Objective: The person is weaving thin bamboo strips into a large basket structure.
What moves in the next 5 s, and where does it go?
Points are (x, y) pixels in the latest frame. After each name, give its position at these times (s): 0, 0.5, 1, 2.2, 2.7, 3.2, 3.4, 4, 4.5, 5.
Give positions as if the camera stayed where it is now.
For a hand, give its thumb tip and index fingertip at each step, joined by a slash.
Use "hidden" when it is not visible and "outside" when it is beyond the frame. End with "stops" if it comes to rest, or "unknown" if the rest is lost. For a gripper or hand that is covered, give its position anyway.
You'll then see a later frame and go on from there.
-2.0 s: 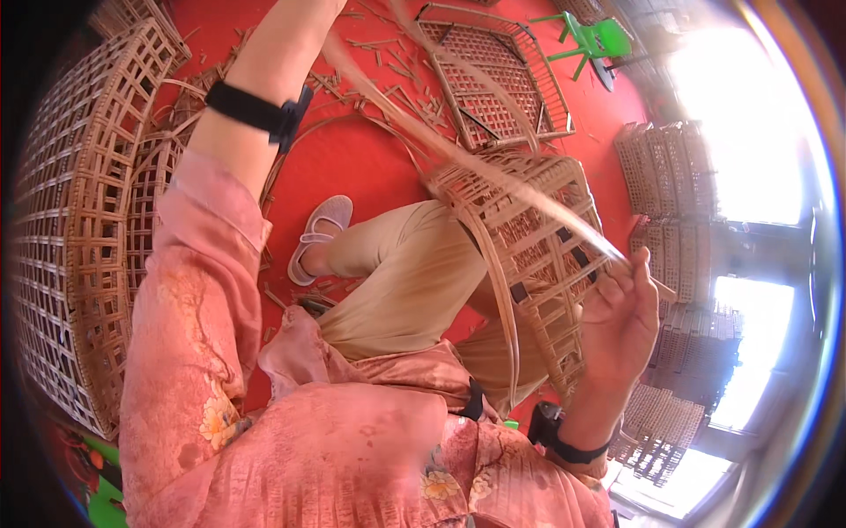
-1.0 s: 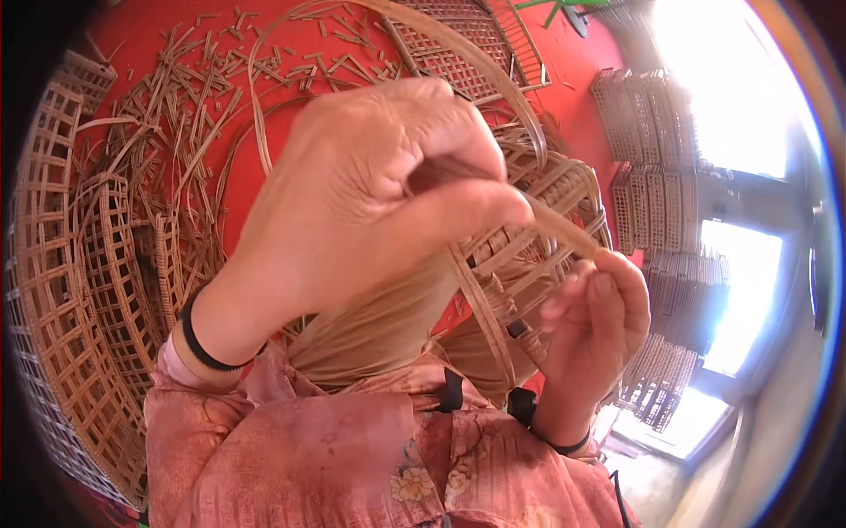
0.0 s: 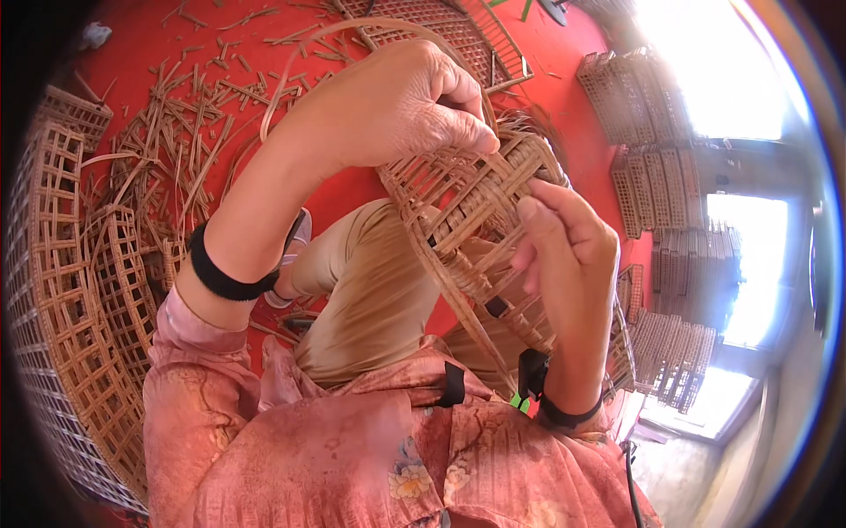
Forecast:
rectangular woven lattice basket: (489, 231) (528, 279) (519, 280) (528, 295) (530, 290) (540, 294) (544, 290) (545, 290) (541, 287) (537, 287)
long thin bamboo strip: (324, 32) (304, 49) (354, 41) (361, 65) (389, 50) (605, 339) (583, 314) (574, 306) (578, 309) (582, 312)
left hand: (486, 140)/(472, 140) (590, 245)/(596, 221) (543, 211)/(553, 185) (564, 279)/(580, 261) (559, 280)/(575, 265) (594, 332)/(604, 317) (576, 315)/(588, 298) (573, 308)/(570, 297) stops
right hand: (528, 205)/(523, 189) (631, 257)/(616, 259) (544, 238)/(541, 217) (595, 312)/(601, 296) (572, 300)/(579, 277) (615, 351)/(633, 335) (589, 330)/(602, 309) stops

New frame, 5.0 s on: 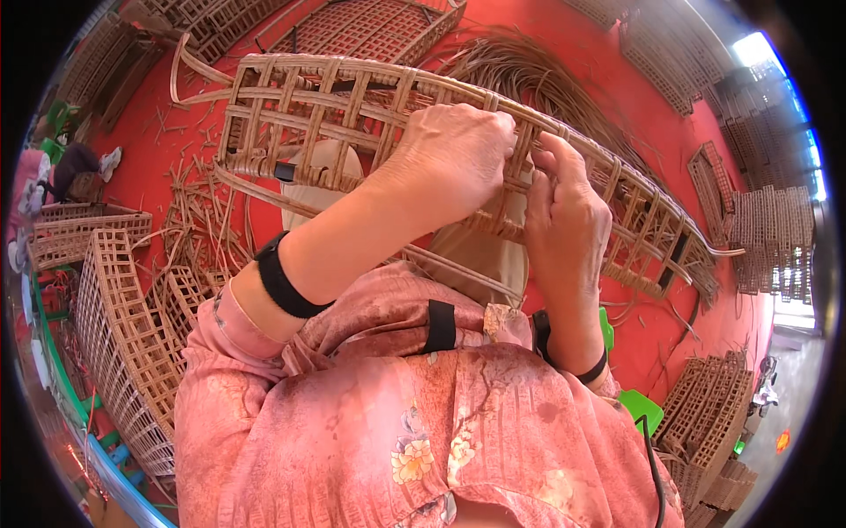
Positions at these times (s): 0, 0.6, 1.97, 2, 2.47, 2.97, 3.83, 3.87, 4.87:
rectangular woven lattice basket: (456, 158) (456, 160) (496, 175) (495, 172) (488, 170) (484, 172) (511, 180) stops
long thin bamboo strip: (513, 153) (523, 149) (553, 170) (548, 166) (563, 168) (648, 230) (642, 234) (650, 240) (637, 228)
left hand: (499, 149)/(491, 142) (497, 152)/(503, 130) (533, 172)/(521, 161) (530, 169)/(516, 161) (546, 170)/(536, 164) (627, 222)/(625, 207) (634, 217)/(642, 204) (640, 227)/(650, 215) (631, 225)/(631, 210)
right hand: (543, 176)/(547, 136) (537, 168)/(533, 128) (593, 188)/(589, 186) (586, 188)/(582, 189) (578, 190)/(583, 146) (665, 244)/(674, 218) (660, 243)/(664, 223) (668, 248)/(673, 228) (648, 236)/(650, 216)

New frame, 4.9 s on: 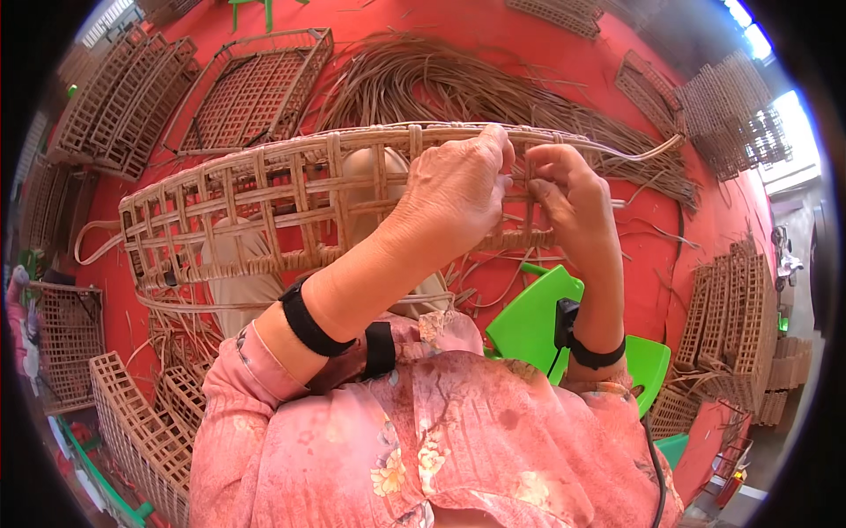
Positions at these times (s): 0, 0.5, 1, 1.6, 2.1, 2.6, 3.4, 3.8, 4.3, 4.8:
rectangular woven lattice basket: (357, 198) (362, 192) (363, 191) (366, 194) (365, 191) (345, 155) (362, 161) (366, 156) (361, 112) (352, 113)
long thin bamboo strip: (518, 178) (611, 183) (567, 159) (571, 166) (575, 176) (307, 154) (133, 208) hidden hidden hidden
long thin bamboo strip: (225, 308) (225, 308) (225, 308) (225, 308) (225, 308) (225, 308) (225, 308) (225, 308) (169, 274) (272, 178)
left hand: (504, 179)/(497, 164) (581, 184)/(573, 177) (550, 167)/(541, 163) (548, 173)/(542, 169) (555, 178)/(548, 177) (583, 207)/(585, 194) (135, 214)/(134, 203) (171, 289)/(136, 270) (196, 244)/(146, 222) (226, 245)/(186, 204)
right hand: (541, 179)/(534, 156) (635, 181)/(645, 159) (586, 180)/(602, 154) (577, 182)/(593, 154) (585, 188)/(599, 159) (603, 208)/(601, 187) (671, 182)/(679, 169) (684, 170)/(678, 157) (264, 256)/(232, 203) (311, 173)/(286, 160)

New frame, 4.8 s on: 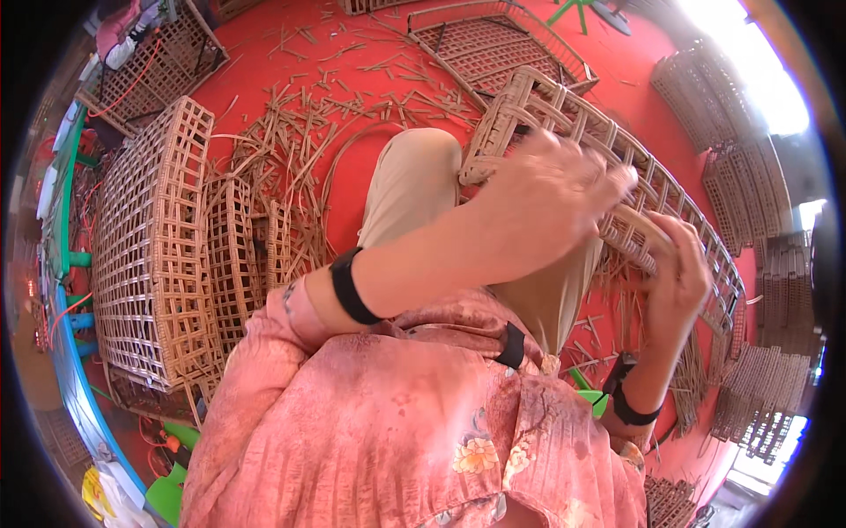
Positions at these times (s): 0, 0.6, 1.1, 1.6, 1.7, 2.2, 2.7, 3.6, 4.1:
rectangular woven lattice basket: (615, 185) (607, 187) (607, 187) (607, 187) (607, 187) (607, 187) (597, 184) (609, 190) (608, 193)
long thin bamboo strip: (641, 222) (443, 119) (365, 164) (335, 219) (264, 184) (341, 138) (378, 133) (538, 183) (583, 207)
left hand: (584, 216)/(612, 169) (197, 36)/(233, 26) (221, 110)/(240, 109) (300, 171)/(307, 149) (382, 219)/(391, 188) (425, 170)/(420, 176) (462, 169)/(456, 171) (514, 184)/(533, 150) (557, 186)/(577, 163)
right hand: (657, 249)/(654, 225) (691, 321)/(683, 321) (597, 288)/(598, 295) (417, 240)/(431, 241) (416, 233)/(427, 233) (553, 178)/(562, 155) (539, 189)/(546, 155) (578, 209)/(577, 175) (603, 223)/(615, 202)

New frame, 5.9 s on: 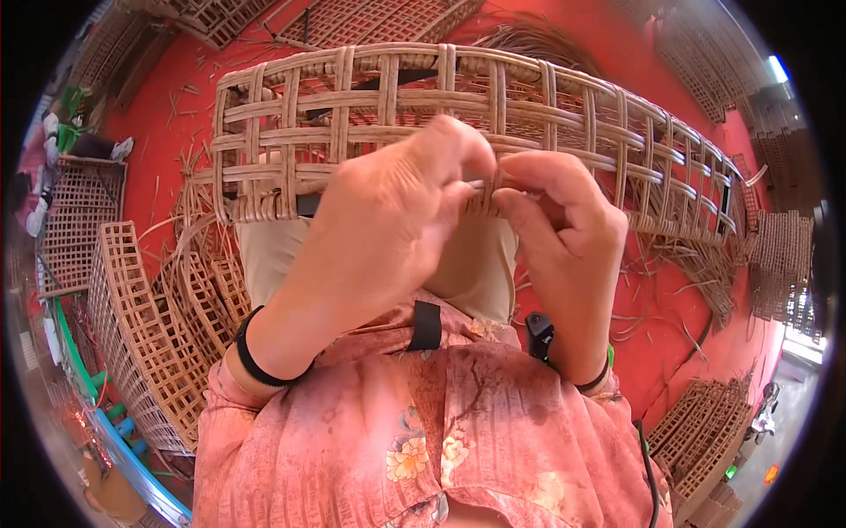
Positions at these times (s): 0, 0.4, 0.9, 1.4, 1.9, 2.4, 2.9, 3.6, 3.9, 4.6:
rectangular woven lattice basket: (469, 139) (489, 139) (505, 139) (500, 133) (500, 135) (509, 144) (508, 140) (538, 134) (531, 134) (475, 113)
long thin bamboo strip: (476, 186) (574, 202) (548, 181) (559, 184) (573, 190) (673, 227) (622, 187) (666, 197) (665, 197) (135, 197)
left hand: (465, 183)/(478, 161) (520, 178)/(521, 155) (535, 197)/(528, 180) (532, 186)/(534, 173) (541, 188)/(553, 174) (647, 217)/(660, 197) (613, 190)/(622, 168) (666, 200)/(665, 180) (663, 195)/(663, 174) (594, 233)/(610, 214)
right hand: (512, 198)/(512, 164) (637, 214)/(649, 198) (604, 195)/(605, 158) (606, 197)/(604, 161) (594, 203)/(606, 160) (690, 231)/(712, 205) (635, 193)/(634, 171) (696, 216)/(700, 199) (672, 202)/(673, 181) (709, 234)/(719, 222)

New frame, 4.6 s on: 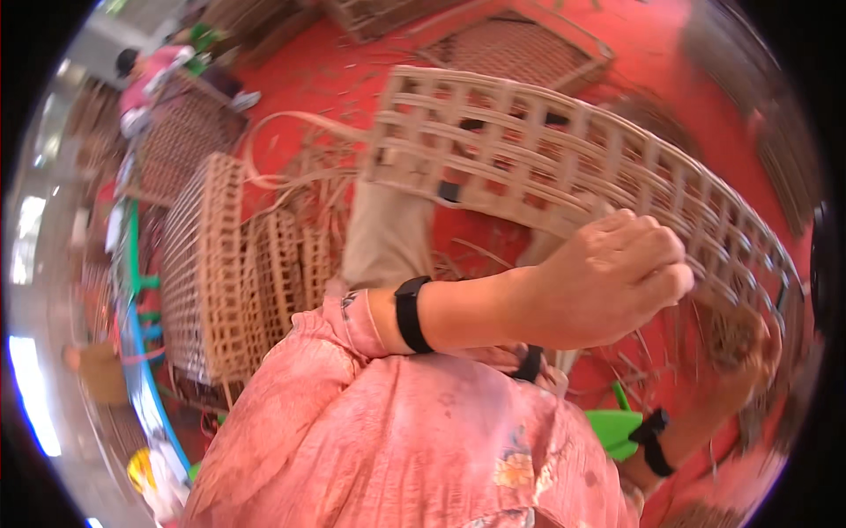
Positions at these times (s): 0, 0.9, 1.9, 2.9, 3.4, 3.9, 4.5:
rectangular woven lattice basket: (582, 172) (588, 167) (537, 139) (564, 170) (552, 174) (542, 182) (549, 195)
long thin bamboo strip: (258, 145) (574, 186) hidden hidden hidden hidden hidden
left hand: (658, 291)/(674, 273) (410, 190)/(383, 139) (368, 147)/(325, 104) (414, 210)/(426, 157) (415, 199)/(412, 154) (440, 213)/(450, 186) (478, 252)/(506, 225)
right hand: (758, 329)/(770, 321) (777, 333)/(776, 327) (764, 340)/(770, 322) (758, 354)/(763, 336) (755, 351)/(756, 335) (750, 350)/(746, 334) (725, 351)/(741, 343)

